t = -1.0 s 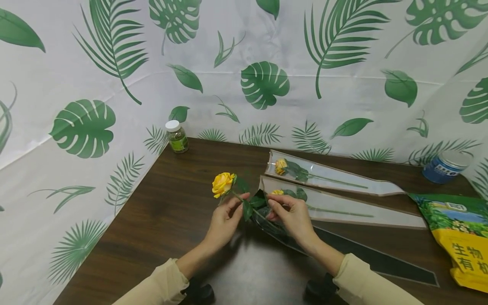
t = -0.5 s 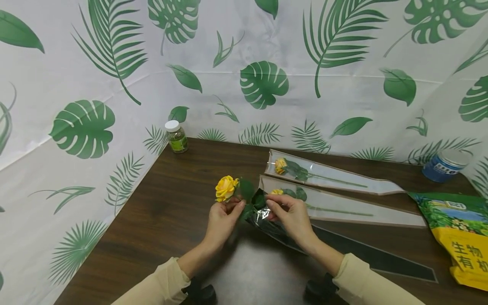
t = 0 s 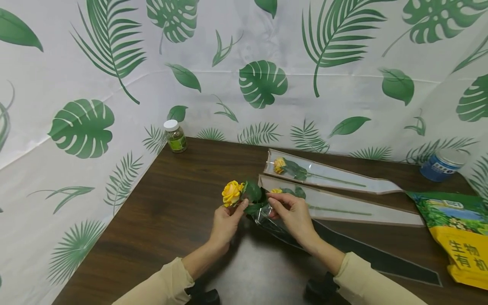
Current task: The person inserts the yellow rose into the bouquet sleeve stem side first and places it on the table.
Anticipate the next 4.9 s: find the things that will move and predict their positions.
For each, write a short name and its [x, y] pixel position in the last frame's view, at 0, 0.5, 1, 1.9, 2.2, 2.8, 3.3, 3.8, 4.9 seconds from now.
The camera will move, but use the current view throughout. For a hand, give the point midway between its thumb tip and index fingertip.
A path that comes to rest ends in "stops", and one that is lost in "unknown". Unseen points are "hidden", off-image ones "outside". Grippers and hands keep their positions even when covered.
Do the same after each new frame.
yellow rose: [244, 199] [246, 200] [252, 201] [261, 205] [263, 207] [265, 209] [269, 211] [271, 216] [275, 226]
left hand: [250, 200] [247, 196] [243, 195] [254, 203] [256, 203] [263, 210] [259, 211] [258, 216] [266, 223]
right hand: [270, 198] [270, 198] [272, 197] [272, 196] [271, 197] [273, 195] [290, 216] [300, 227] [303, 233]

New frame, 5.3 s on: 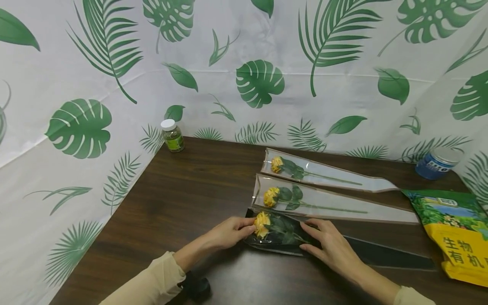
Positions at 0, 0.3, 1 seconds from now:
yellow rose: [273, 229] [274, 235] [277, 241]
left hand: [260, 224] [259, 232] [263, 235]

